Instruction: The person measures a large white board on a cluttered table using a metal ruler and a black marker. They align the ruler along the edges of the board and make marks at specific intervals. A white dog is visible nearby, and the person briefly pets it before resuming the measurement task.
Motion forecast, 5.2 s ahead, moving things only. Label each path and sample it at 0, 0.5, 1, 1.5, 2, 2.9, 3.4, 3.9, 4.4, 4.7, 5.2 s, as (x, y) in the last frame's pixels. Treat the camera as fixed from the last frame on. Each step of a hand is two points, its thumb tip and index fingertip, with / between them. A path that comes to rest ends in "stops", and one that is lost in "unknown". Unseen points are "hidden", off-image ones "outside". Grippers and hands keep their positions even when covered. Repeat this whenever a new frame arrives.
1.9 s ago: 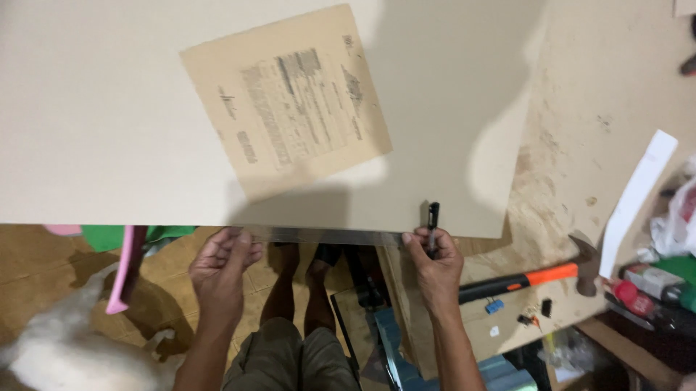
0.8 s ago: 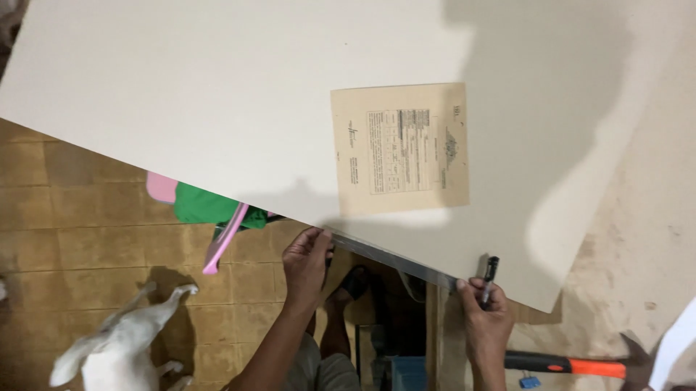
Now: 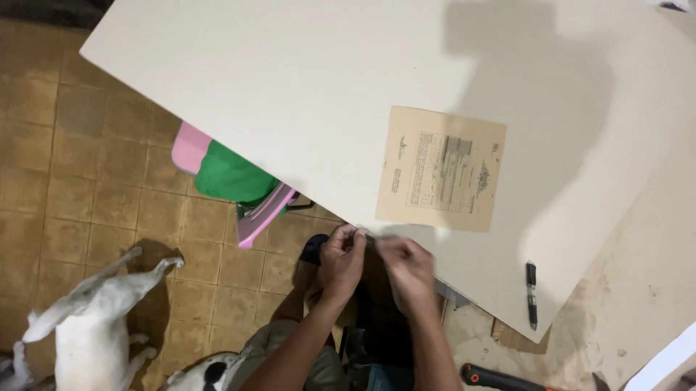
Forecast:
clear ruler: (422, 273) (422, 277) (418, 272) (378, 282) (300, 229) (296, 207) stops
left hand: (360, 231)/(364, 235) (361, 234)/(364, 233) (362, 234)/(363, 235) (325, 248)/(328, 241) (234, 197)/(229, 191) (231, 171)/(223, 165) (230, 170)/(224, 163) (233, 168)/(225, 160) (236, 161)/(220, 152) (241, 166)/(226, 155) (236, 163)/(229, 154)
right hand: (382, 247)/(382, 245) (358, 228)/(362, 232) (357, 233)/(360, 236) (424, 311)/(431, 321) (370, 268)/(371, 264) (361, 247)/(361, 248) (360, 244)/(362, 245) (362, 244)/(364, 244) (363, 245)/(363, 245) (364, 247)/(364, 244) (356, 247)/(360, 245)

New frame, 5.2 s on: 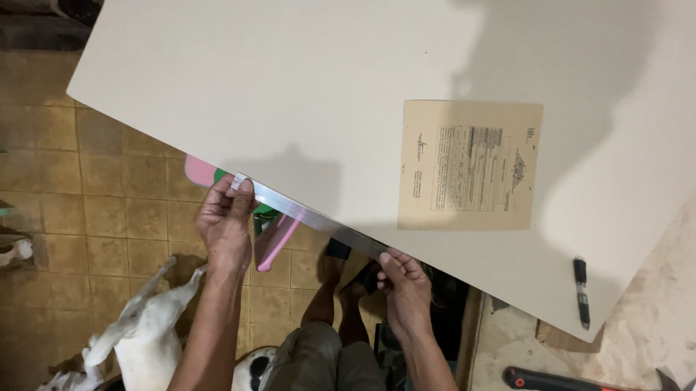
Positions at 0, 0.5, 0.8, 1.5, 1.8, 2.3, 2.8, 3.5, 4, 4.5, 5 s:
clear ruler: (315, 220) (316, 219) (316, 218) (320, 215) (326, 217) (291, 224) hidden hidden (310, 220) (330, 223) (316, 246)
left hand: (247, 185)/(239, 174) (247, 183)/(238, 173) (248, 182)/(239, 174) (255, 178)/(253, 183) (266, 179)/(260, 176) (266, 179)/(262, 168) (264, 177)/(261, 169) (266, 174)/(264, 167) (261, 176)/(262, 168) (266, 177)/(265, 170) (232, 196)/(252, 185)
right hand: (384, 257)/(387, 252) (386, 256)/(388, 252) (386, 250)/(388, 250) (389, 246)/(390, 249) (390, 269)/(388, 265) (239, 180)/(247, 183) (266, 175)/(274, 176) (260, 170)/(282, 170) (277, 192)/(295, 191) (413, 274)/(424, 251) (399, 264)/(404, 248)

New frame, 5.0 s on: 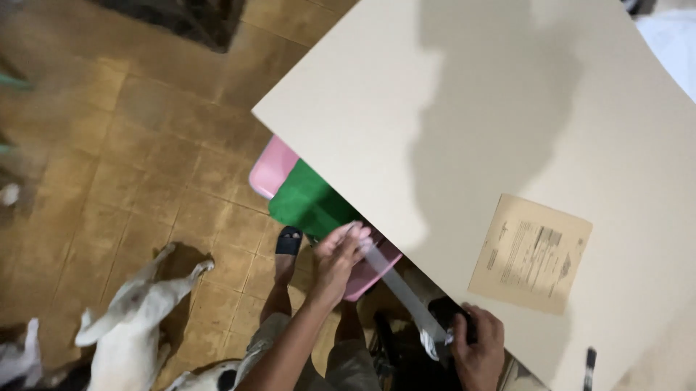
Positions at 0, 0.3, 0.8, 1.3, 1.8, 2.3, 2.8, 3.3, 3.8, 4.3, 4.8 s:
clear ruler: (400, 289) (358, 273) (309, 188) (305, 179) (308, 181) (315, 189) stops
left hand: (356, 232)/(357, 222) (301, 216)/(308, 213) (261, 137)/(229, 108) (263, 124)/(241, 100) (264, 127)/(247, 107) (264, 134)/(254, 121) (270, 128)/(256, 112) (269, 131)/(254, 112) (268, 134)/(254, 115) (276, 136)/(235, 116) (274, 137)/(270, 131)
right hand: (460, 320)/(467, 308) (427, 336)/(420, 320) (367, 250)/(367, 246) (364, 240)/(364, 239) (364, 239)/(363, 238) (366, 243)/(363, 241) (368, 237)/(361, 238) (369, 236)/(362, 239) (369, 232)/(362, 235) stops

